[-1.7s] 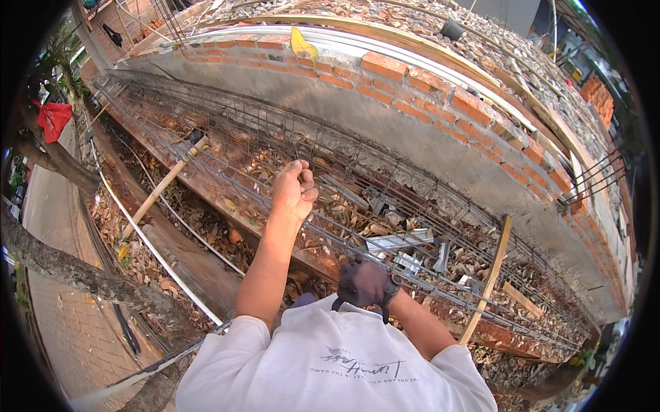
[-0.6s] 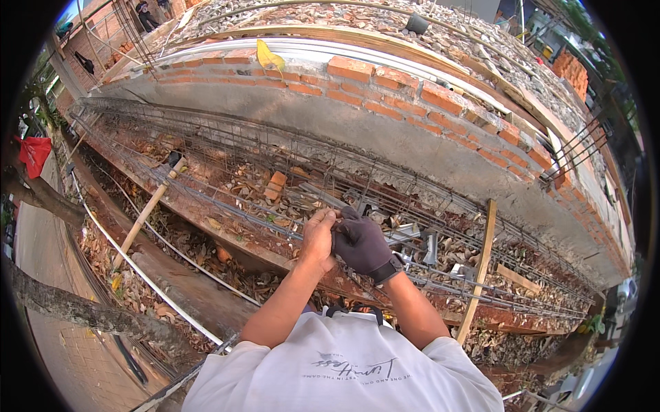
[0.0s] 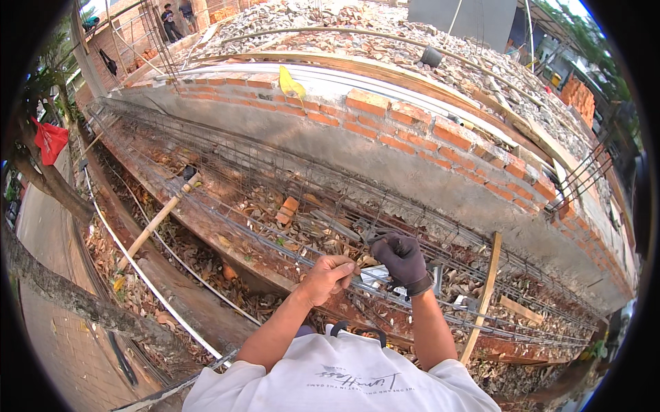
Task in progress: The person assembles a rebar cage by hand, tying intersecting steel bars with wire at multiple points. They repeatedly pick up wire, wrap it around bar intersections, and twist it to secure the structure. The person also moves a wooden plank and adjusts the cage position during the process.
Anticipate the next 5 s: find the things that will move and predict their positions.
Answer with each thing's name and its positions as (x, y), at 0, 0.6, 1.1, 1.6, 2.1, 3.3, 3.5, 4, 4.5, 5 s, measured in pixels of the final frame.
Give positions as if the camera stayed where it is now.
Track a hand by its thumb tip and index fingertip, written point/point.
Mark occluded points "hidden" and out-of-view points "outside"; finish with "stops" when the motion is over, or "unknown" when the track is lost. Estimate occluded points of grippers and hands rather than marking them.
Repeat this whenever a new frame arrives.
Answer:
thin tie wire: (363, 257) (372, 270) (370, 260) (358, 273) (356, 280) (359, 275) (345, 260) (356, 265) (374, 260) (353, 212)
left hand: (353, 265)/(359, 272) (369, 287)/(371, 295) (362, 263)/(363, 263) (345, 283)/(345, 285) (347, 285)/(343, 284) (351, 280)/(344, 281) (340, 262)/(333, 263) (350, 263)/(348, 261) (365, 257)/(363, 254) (340, 215)/(345, 210)
right hand: (376, 247)/(373, 250) (389, 240)/(375, 236) (380, 254)/(378, 258) (371, 275)/(376, 266) (357, 285)/(360, 279) (366, 283)/(369, 275) (393, 272)/(395, 269) (390, 285)/(369, 289) (404, 287)/(395, 272) (410, 249)/(409, 237)

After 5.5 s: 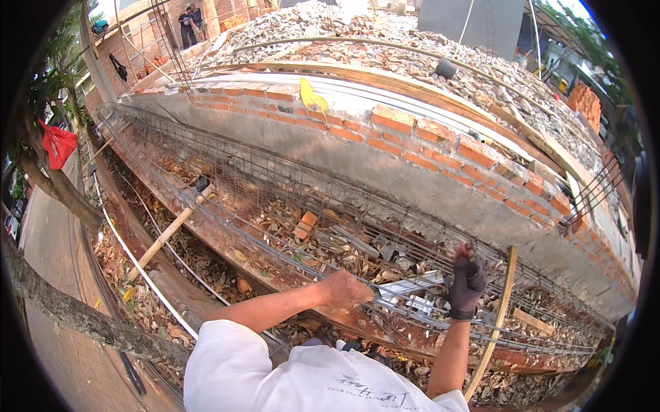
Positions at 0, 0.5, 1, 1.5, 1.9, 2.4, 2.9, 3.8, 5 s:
long-handled steel tying pincers: hidden hidden hidden hidden hidden hidden hidden (402, 350) (392, 335)
thin tie wire: (375, 299) (366, 311) (373, 338) (396, 357) (383, 352) (370, 344) (363, 337) (390, 321) (399, 315)
left hand: (360, 294)/(360, 291) (360, 307)/(353, 307) (373, 341)/(371, 336) (397, 356)/(389, 356) (375, 345)/(372, 348) (355, 338)/(361, 340) (354, 335)/(355, 328) (379, 315)/(378, 305) (392, 317)/(391, 317)
right hand: (461, 266)/(466, 251) (416, 286)/(410, 276) (373, 347)/(372, 346) (385, 363)/(390, 350) (386, 364)/(391, 364) (373, 351)/(372, 354) (372, 341)/(372, 341) (402, 320)/(401, 322) (404, 314)/(407, 320)

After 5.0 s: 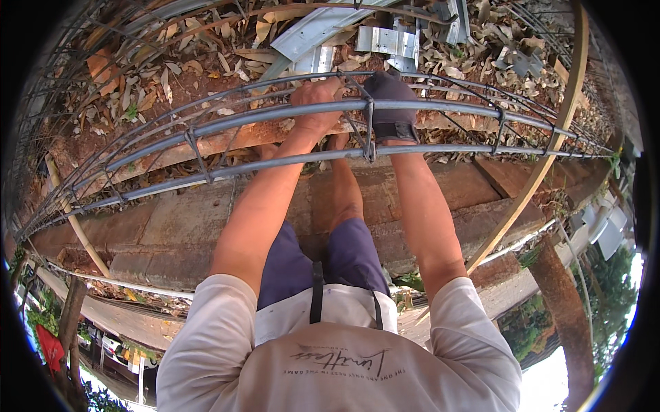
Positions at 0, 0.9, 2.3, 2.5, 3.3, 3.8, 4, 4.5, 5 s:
long-handled steel tying pincers: (357, 134) (345, 125) (396, 136) (396, 135) (423, 135) (415, 144) (419, 137) (409, 132) (403, 127)
left hand: (341, 91)/(337, 92) (316, 166)/(313, 159) (359, 128)/(363, 117) (387, 136)/(390, 123) (248, 118)/(260, 114) (364, 159)/(365, 145) (233, 131)/(239, 127) (226, 100)/(231, 102) (228, 99)/(234, 106)
right hand: (362, 80)/(375, 87) (374, 133)/(372, 110) (430, 176)/(425, 143) (435, 175)/(426, 141) (437, 162)/(437, 140) (437, 185)/(445, 166) (449, 171)/(459, 157) (442, 171)/(454, 166) (435, 186)/(437, 143)

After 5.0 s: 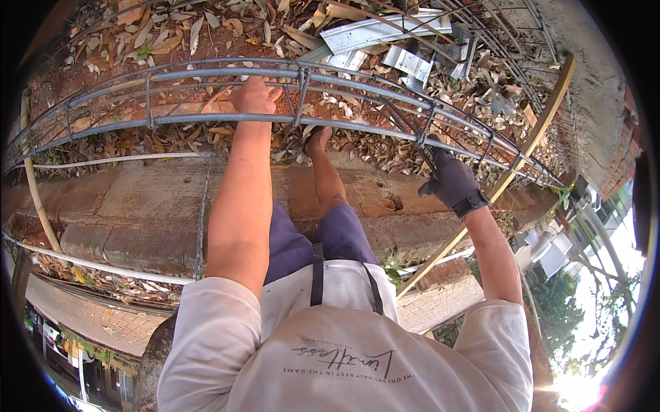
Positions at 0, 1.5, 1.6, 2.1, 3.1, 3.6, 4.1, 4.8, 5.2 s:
long-handled steel tying pincers: (410, 132) (419, 147) (416, 145) (414, 130) (415, 135) (411, 145) (411, 152) (410, 137) (407, 138)
left hand: (256, 69)/(256, 77) (427, 128)/(423, 119) (428, 125)/(424, 115) (424, 112)/(432, 110) (421, 116)/(415, 121) (414, 122)/(414, 120) (399, 116)/(402, 116) (413, 116)/(414, 109) (421, 116)/(417, 116)
right hand: (429, 182)/(435, 149) (429, 189)/(426, 183) (432, 185)/(428, 184) (435, 162)/(436, 176) (426, 176)/(443, 172) (423, 185)/(427, 179) (420, 192)/(424, 182) (437, 174)/(441, 140) (426, 175)/(440, 154)

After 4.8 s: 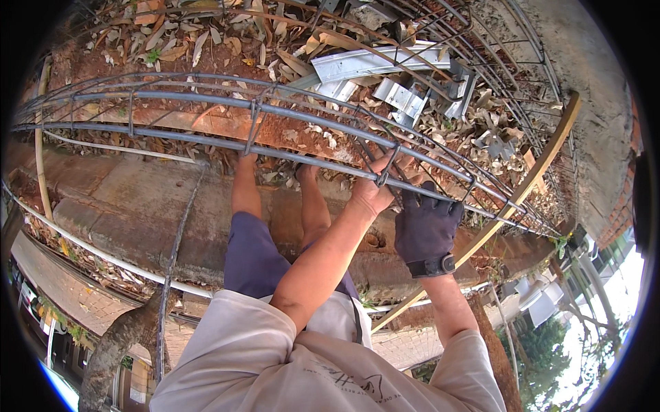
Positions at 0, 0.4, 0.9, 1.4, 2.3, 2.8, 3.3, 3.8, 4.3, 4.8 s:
long-handled steel tying pincers: (386, 175) (384, 175) (396, 179) (395, 177) (395, 184) (408, 197) (326, 216) (302, 214) (303, 201) (310, 184)
left hand: (392, 153)/(395, 146) (403, 153)/(399, 154) (411, 157)/(407, 160) (394, 158)/(404, 144) (406, 155)/(406, 164) (415, 172)/(412, 175) (303, 172)/(323, 166) (282, 170)/(289, 163) (268, 160)/(266, 152) (221, 166)/(225, 164)
right hand: (410, 216)/(418, 181) (398, 216)/(417, 195) (404, 205)/(418, 213) (403, 204)/(415, 218) (407, 209)/(416, 216) (422, 221)/(417, 231) (353, 260)/(337, 254) (321, 279)/(308, 271) (315, 231)/(314, 228) (321, 227)/(319, 237)

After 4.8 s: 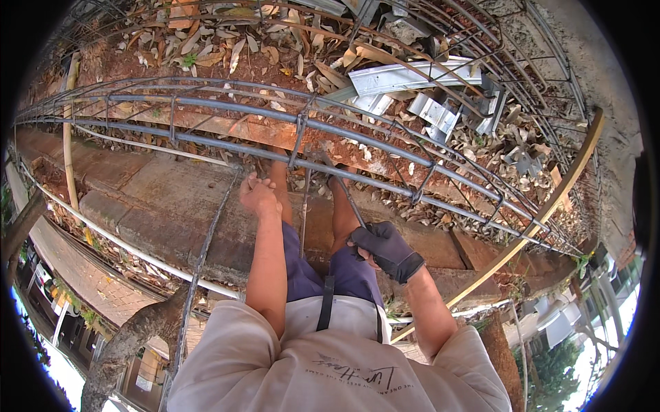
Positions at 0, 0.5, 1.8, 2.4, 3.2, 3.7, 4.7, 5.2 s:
long-handled steel tying pincers: (345, 196) (293, 216) (337, 193) (334, 150) (339, 158) (324, 148) (323, 150) (336, 154)
thin tie wire: hidden hidden (323, 178) (314, 114) (318, 110) (313, 108) (319, 100) (315, 110)
left hand: (256, 172)/(260, 170) (327, 201)/(329, 203) (310, 170)/(311, 165) (300, 121)/(302, 100) (303, 124)/(301, 106) (301, 124)/(298, 104) (317, 115)/(316, 109) (313, 113)/(312, 108)
right hand: (354, 237)/(351, 247) (337, 266)/(337, 271) (335, 193)/(335, 195) (347, 140)/(354, 142) (335, 125)/(346, 126) (337, 126)/(342, 119) (320, 110)/(331, 112) (354, 127)/(337, 133)

